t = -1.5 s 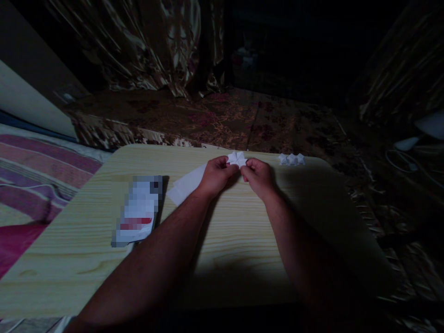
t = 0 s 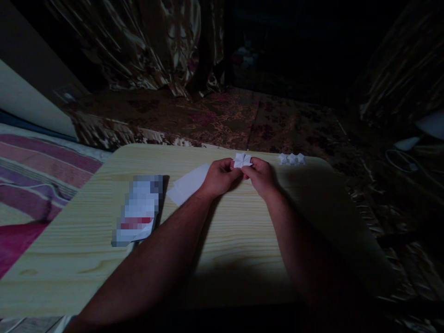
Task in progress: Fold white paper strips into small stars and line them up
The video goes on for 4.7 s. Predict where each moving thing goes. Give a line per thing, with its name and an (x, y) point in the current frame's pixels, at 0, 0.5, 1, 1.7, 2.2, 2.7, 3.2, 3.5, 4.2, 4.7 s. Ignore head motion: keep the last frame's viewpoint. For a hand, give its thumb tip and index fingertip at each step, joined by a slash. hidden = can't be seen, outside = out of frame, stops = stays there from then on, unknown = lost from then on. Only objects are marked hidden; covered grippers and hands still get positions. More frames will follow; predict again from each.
white folded paper star: (243, 161) (242, 161) (242, 161) (239, 158) (237, 160) (237, 162) (233, 158) (235, 160) stops
left hand: (243, 170)/(237, 173) (243, 171)/(237, 173) (245, 171)/(239, 173) (241, 169)/(234, 172) (238, 165)/(234, 169) (239, 165)/(237, 168) (236, 162)/(235, 164) (238, 164)/(237, 166) stops

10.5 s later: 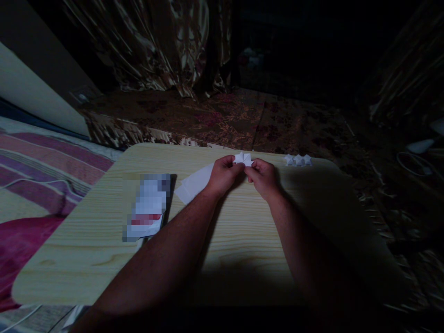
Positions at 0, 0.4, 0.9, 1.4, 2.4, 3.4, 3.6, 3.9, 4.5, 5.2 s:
left hand: (244, 166)/(242, 168) (245, 166)/(243, 168) (245, 166)/(243, 168) (245, 166)/(243, 168) (245, 167)/(245, 166) (239, 157)/(235, 159) (243, 159)/(240, 159) (245, 165)/(245, 159) (243, 166)/(240, 150) (245, 168)/(245, 160)

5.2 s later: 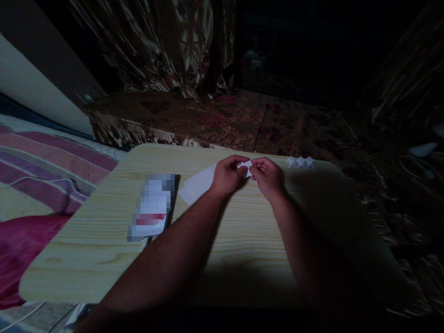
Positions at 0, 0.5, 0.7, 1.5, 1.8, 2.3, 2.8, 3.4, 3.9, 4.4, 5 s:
left hand: (248, 169)/(248, 161) (245, 168)/(248, 165) (246, 167)/(247, 165) (244, 168)/(245, 164) (243, 167)/(244, 166) (251, 169)/(244, 160) stops

